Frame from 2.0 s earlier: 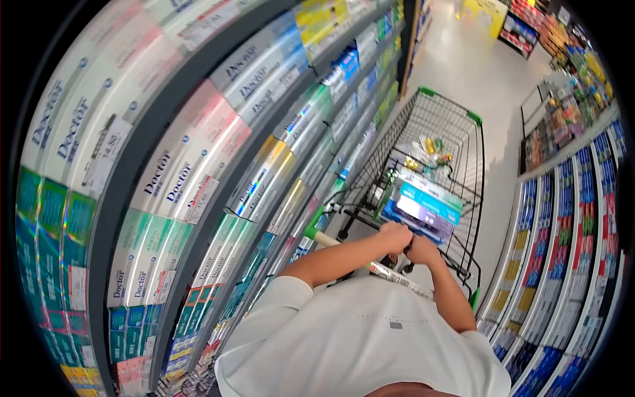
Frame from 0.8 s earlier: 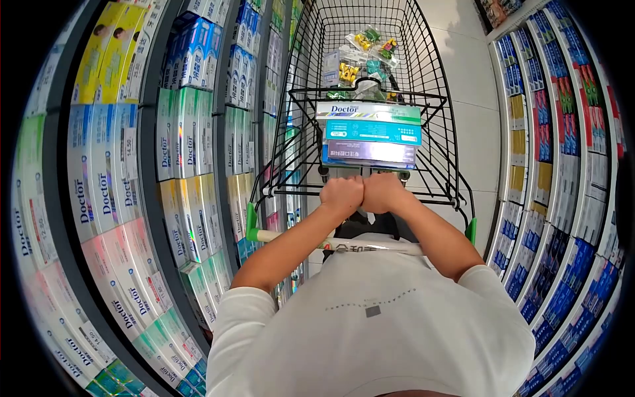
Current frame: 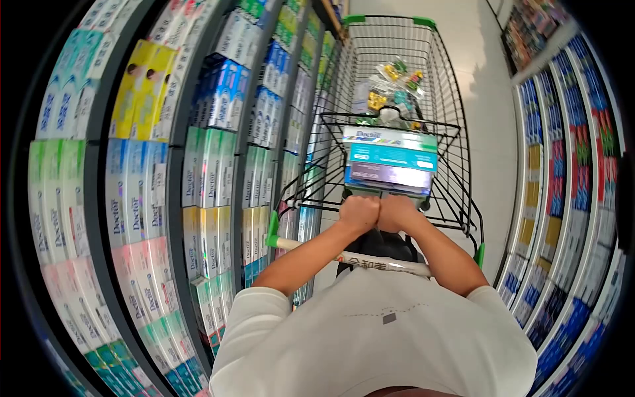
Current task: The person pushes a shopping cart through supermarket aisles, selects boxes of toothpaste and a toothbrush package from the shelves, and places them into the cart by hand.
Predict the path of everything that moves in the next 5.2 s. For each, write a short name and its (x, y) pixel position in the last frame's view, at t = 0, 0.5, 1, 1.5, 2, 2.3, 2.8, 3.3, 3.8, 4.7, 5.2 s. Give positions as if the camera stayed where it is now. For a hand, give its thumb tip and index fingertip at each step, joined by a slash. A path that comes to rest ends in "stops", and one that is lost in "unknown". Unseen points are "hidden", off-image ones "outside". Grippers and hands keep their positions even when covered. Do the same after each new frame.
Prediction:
black wire shopping cart with green corners: (389, 129) (390, 104) (398, 61) (402, 42) (402, 27) (400, 13) outside outside outside outside outside
left hand: (373, 210)/(370, 206) (385, 185)/(382, 182) (392, 132)/(389, 128) (390, 103)/(388, 100) (391, 83)/(388, 80) (390, 65)/(387, 62) (390, 38)/(388, 35) (390, 23)/(387, 19) (391, 9)/(389, 5) (398, 0)/outside outside
right hand: (384, 220)/(385, 214) (397, 193)/(397, 190) (402, 136)/(404, 137) (403, 104)/(403, 107) (401, 84)/(403, 86) (399, 65)/(402, 66) (398, 36)/(400, 41) (397, 19)/(398, 23) (395, 6)/(396, 10) outside/(404, 1) outside/(409, 0)

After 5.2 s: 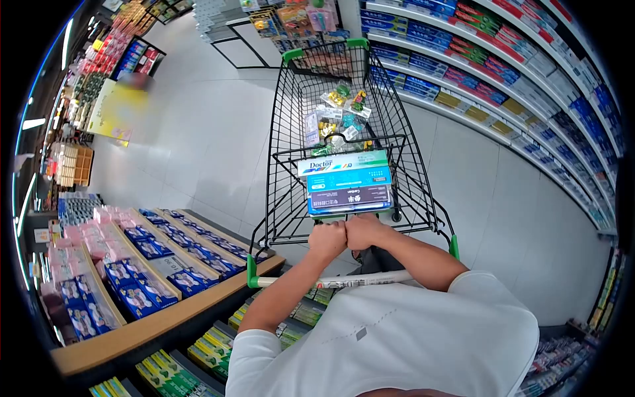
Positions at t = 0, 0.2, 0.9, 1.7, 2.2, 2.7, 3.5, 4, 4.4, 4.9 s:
black wire shopping cart with green corners: (342, 154) (343, 148) (366, 129) (416, 125) (433, 117) (430, 105) (464, 101) (469, 98) (467, 88) (472, 86)
left hand: (341, 235)/(338, 231) (339, 229)/(337, 226) (340, 206)/(338, 204) (365, 185)/(365, 180) (376, 148)/(379, 143) (371, 124)/(375, 122) (401, 94)/(402, 92) (408, 82)/(409, 80) (409, 67)/(413, 68) (411, 64)/(415, 65)
right hand: (354, 244)/(354, 236) (352, 236)/(353, 232) (351, 214)/(353, 213) (370, 194)/(373, 194) (377, 155)/(382, 155) (370, 125)/(378, 127) (401, 96)/(402, 101) (406, 83)/(407, 88) (403, 65)/(407, 73) (407, 62)/(408, 69)

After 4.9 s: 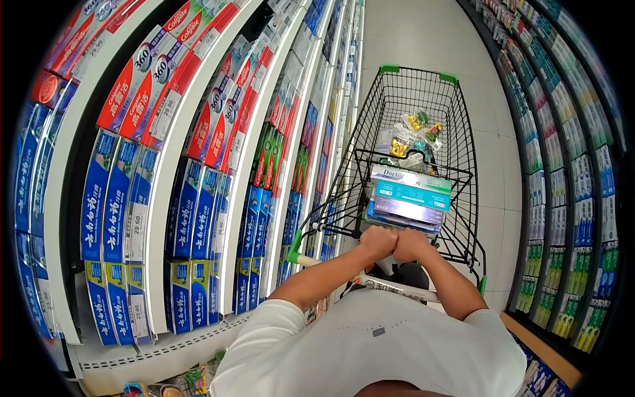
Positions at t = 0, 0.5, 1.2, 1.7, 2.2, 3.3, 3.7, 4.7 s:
black wire shopping cart with green corners: (409, 169) (411, 159) (426, 119) (432, 92) (428, 70) (412, 36) (408, 23) outside
left hand: (391, 243)/(389, 236) (392, 231)/(390, 225) (402, 184)/(401, 177) (406, 142)/(404, 136) (405, 115)/(404, 110) (403, 69)/(400, 68) (401, 51)/(399, 49) (395, 18)/(392, 18)
right hand: (398, 249)/(400, 246) (400, 239)/(401, 236) (410, 188)/(410, 188) (415, 144)/(414, 146) (414, 115)/(414, 118) (410, 68)/(410, 71) (408, 46)/(408, 50) (400, 14)/(400, 18)

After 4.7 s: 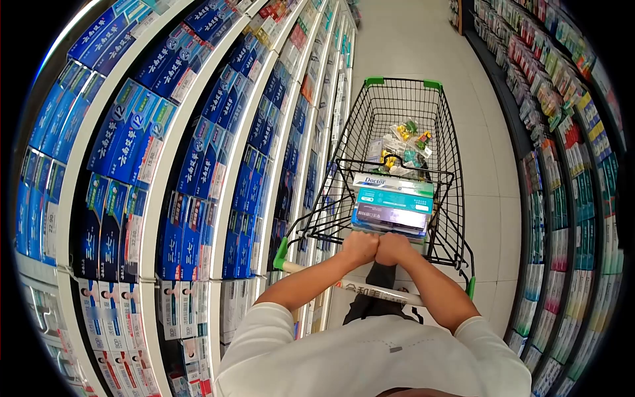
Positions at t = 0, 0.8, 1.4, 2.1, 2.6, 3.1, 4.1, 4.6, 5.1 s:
black wire shopping cart with green corners: (394, 179) (380, 118) (377, 91) (375, 60) (373, 46) (370, 34) (371, 21) (367, 19) (365, 16)
left hand: (374, 248)/(371, 242) (372, 172)/(370, 170) (370, 131)/(369, 130) (373, 89)/(371, 88) (369, 64)/(368, 64) (366, 48)/(364, 47) (367, 30)/(366, 30) (368, 29)/(369, 29) (325, 1)/(323, 1)
right hand: (382, 254)/(383, 251) (379, 174)/(380, 173) (377, 131)/(380, 133) (378, 86)/(380, 90) (374, 64)/(375, 68) (370, 46)/(371, 49) (371, 27)/(372, 30) (372, 24)/(375, 25) (316, 0)/(315, 0)

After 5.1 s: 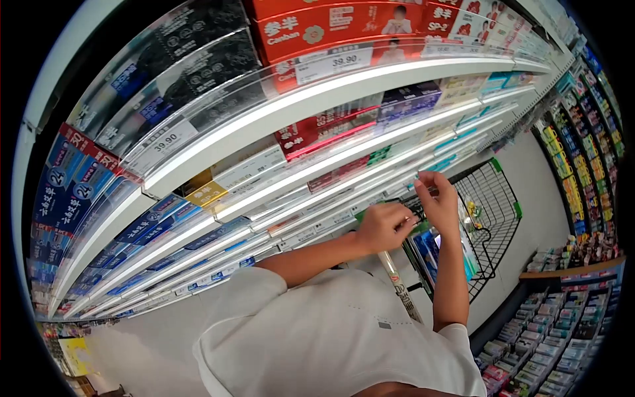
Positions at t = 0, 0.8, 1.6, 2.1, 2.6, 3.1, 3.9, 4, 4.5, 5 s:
black wire shopping cart with green corners: (456, 228) (456, 228) (456, 228) (456, 228) (456, 228) (456, 228) (456, 228) (456, 228) (462, 238) (478, 231)
red and silver Canban toothpaste box: (329, 125) (348, 119) (422, 227) (414, 235) (420, 241) (421, 257) (457, 240) stops
left hand: (413, 220)/(410, 218) (321, 160)/(278, 136) (407, 209)/(412, 189) (408, 212)/(403, 197) (429, 215)/(422, 217) (440, 236)/(431, 234) (447, 231)/(450, 220) (441, 231)/(443, 225) (412, 256)/(416, 248) (429, 247)/(428, 243)
right hand: (418, 182)/(422, 175) (367, 116)/(385, 96) (475, 251)/(490, 232) (461, 274)/(488, 245) (493, 254)/(469, 258) (468, 272)/(459, 272) (479, 268)/(488, 269) (467, 261)/(466, 263) (420, 269)/(430, 264) (439, 261)/(438, 259)

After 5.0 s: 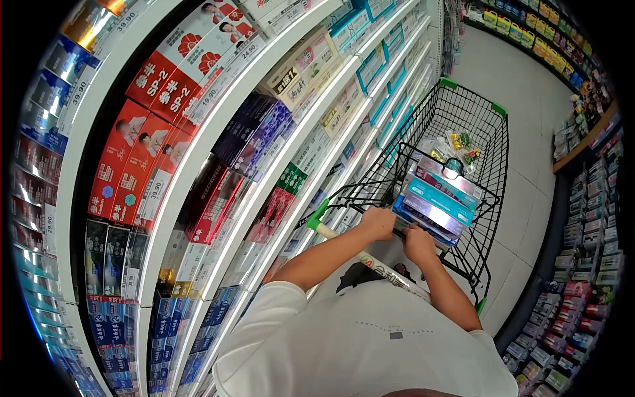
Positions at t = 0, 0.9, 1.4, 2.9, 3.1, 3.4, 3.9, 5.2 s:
black wire shopping cart with green corners: (442, 179) (466, 122) (477, 103) (491, 61) (489, 57) (485, 51) (480, 49) (480, 49)
teal and white toothpaste multipack box: (349, 27) (349, 27) (349, 27) (349, 27) (349, 27) (349, 27) outside (436, 18)
left hand: (385, 234)/(384, 229) (427, 172)/(424, 167) (440, 138)/(437, 136) (475, 85)/(473, 84) (470, 60)/(466, 53) (397, 11)/(381, 6) (386, 7)/(360, 9) (418, 14)/(408, 16)
right hand: (407, 239)/(406, 237) (444, 179)/(442, 175) (455, 147)/(456, 146) (486, 87)/(486, 87) (487, 88)/(486, 84) (476, 63)/(476, 62) outside (457, 15)/(456, 21)

